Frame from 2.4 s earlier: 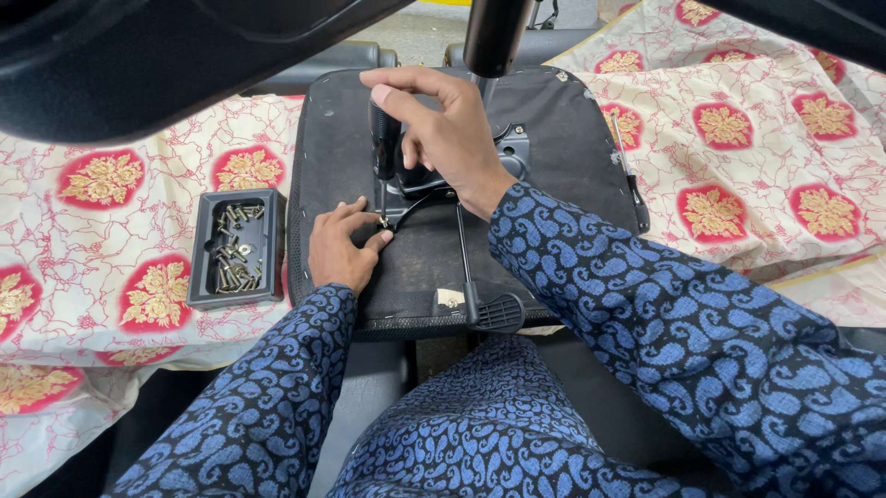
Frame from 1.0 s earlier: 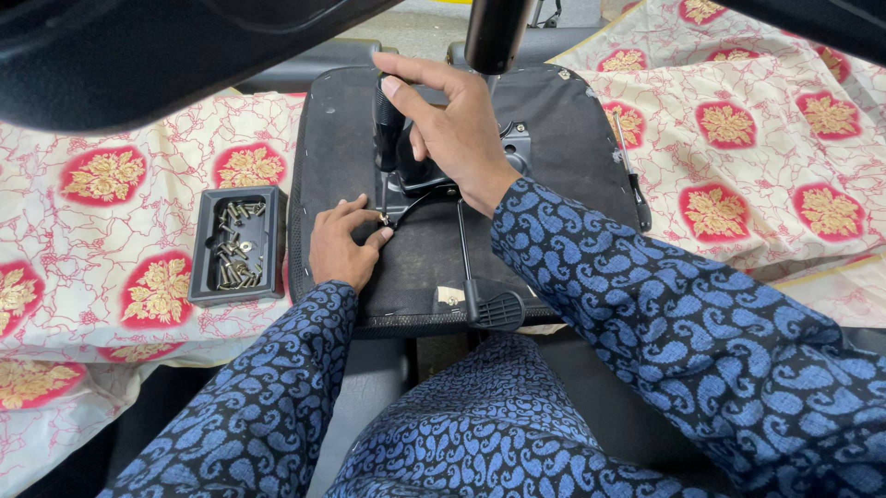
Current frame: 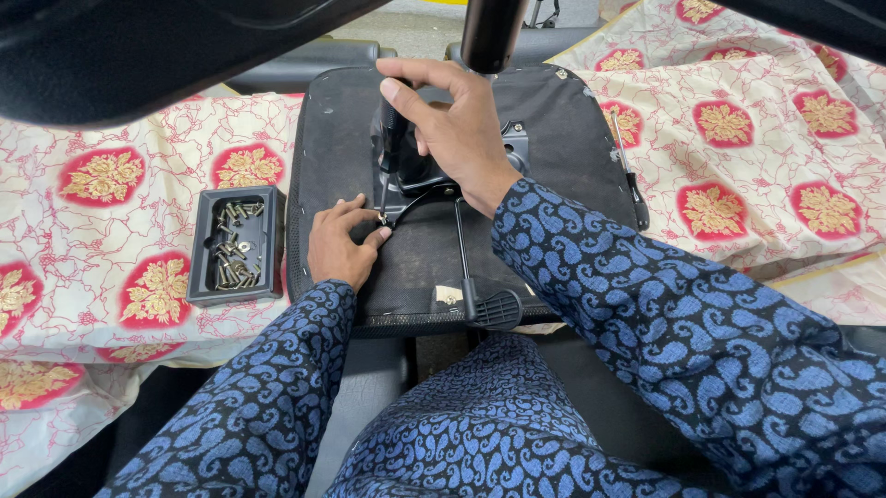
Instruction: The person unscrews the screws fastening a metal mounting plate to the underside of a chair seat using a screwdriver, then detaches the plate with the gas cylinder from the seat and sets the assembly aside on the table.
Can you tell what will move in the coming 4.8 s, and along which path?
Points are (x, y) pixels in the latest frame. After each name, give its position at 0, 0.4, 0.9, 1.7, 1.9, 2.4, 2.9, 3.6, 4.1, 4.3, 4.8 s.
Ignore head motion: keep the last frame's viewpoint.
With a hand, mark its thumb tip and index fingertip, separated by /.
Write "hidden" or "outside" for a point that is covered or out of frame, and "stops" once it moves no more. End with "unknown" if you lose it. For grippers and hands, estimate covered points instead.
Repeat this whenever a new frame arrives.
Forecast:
right hand: (387, 90)/(379, 69) (375, 100)/(371, 86) (381, 98)/(368, 71) (372, 96)/(367, 77) (380, 95)/(369, 72) (372, 96)/(362, 73) (368, 93)/(359, 75) (377, 99)/(359, 75) (378, 95)/(363, 77) (387, 93)/(372, 77) (386, 96)/(364, 78)

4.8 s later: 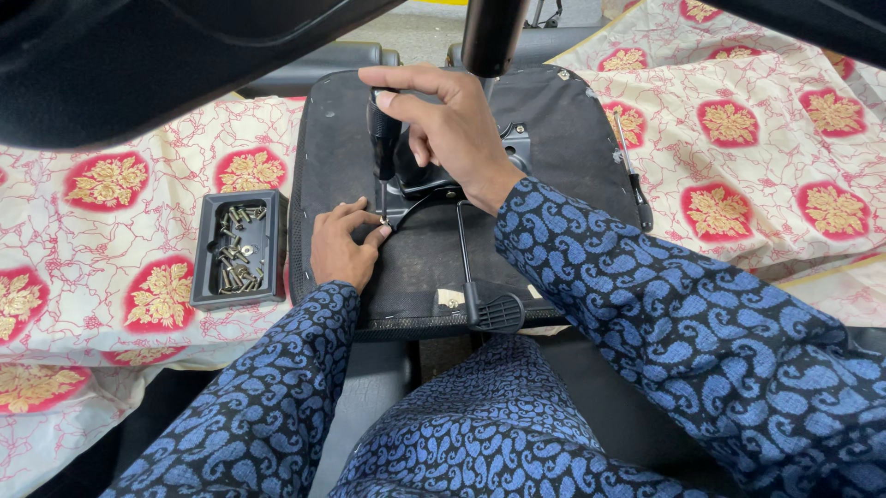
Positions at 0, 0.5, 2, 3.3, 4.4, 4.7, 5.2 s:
black-handled screwdriver: (385, 151) (386, 148) (390, 152) (522, 163) (677, 205) stops
right hand: (387, 99)/(365, 81) (378, 107)/(369, 75) (383, 115)/(374, 89) (631, 116)/(616, 121) (715, 230)/(701, 243) (547, 152)/(545, 169) (389, 233)/(382, 211)

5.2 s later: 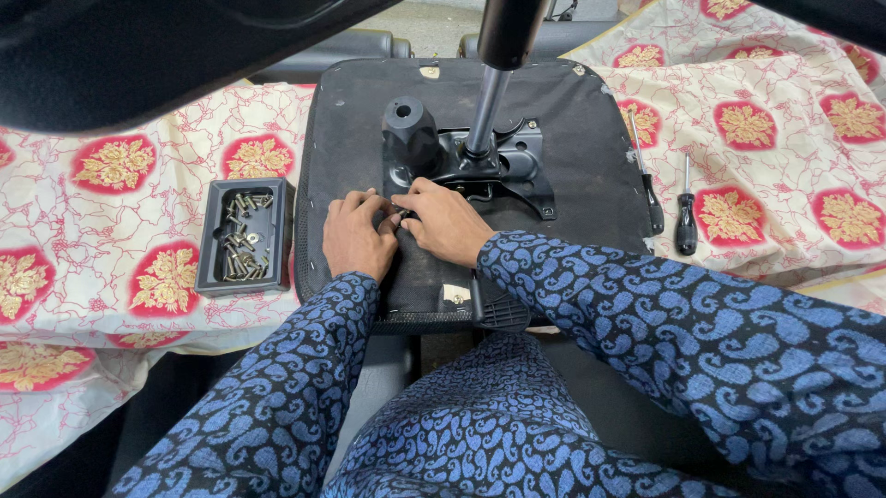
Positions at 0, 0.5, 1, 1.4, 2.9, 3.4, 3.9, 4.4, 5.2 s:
brass-colored screw: (400, 216) (402, 212) hidden hidden (406, 210) (417, 199) (265, 213) hidden hidden
left hand: (394, 219)/(388, 212) (396, 221)/(391, 211) (401, 221)/(393, 212) (402, 219)/(391, 214) (401, 215)/(395, 207) (411, 194)/(409, 188) (265, 213)/(264, 216) (248, 224)/(239, 223) (443, 231)/(388, 181)
right hand: (400, 223)/(393, 201) (402, 215)/(399, 207) (400, 218)/(397, 206) (400, 218)/(397, 208) (411, 208)/(404, 199) (425, 207)/(428, 196) (454, 202)/(452, 204) (456, 201)/(454, 204) (550, 169)/(544, 174)

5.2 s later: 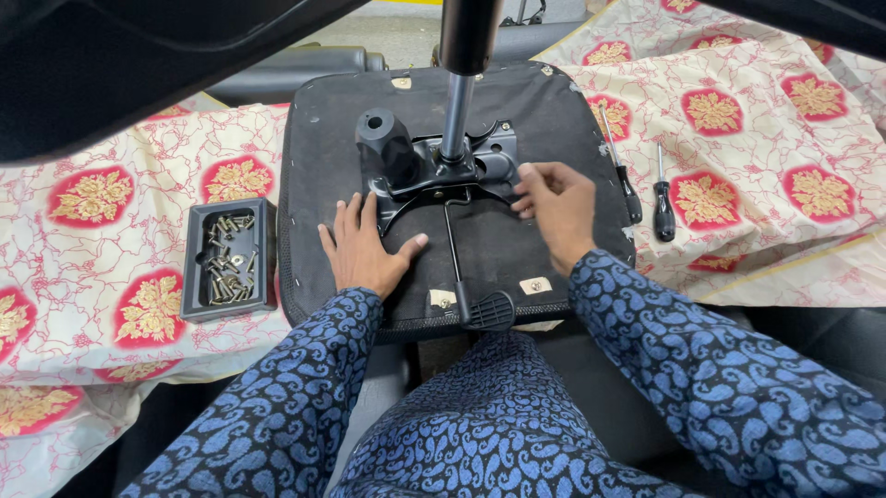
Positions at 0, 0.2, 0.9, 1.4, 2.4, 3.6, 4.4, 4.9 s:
black-handled screwdriver: (662, 195) (662, 195) (667, 194) (654, 170) (568, 105) (547, 74) stops
right hand: (524, 169)/(520, 174) (622, 164)/(628, 163) (659, 225)/(673, 240) (708, 184)/(691, 196) (577, 82)/(615, 36) (552, 54)/(575, 22) (561, 31)/(575, 1) (563, 25)/outside

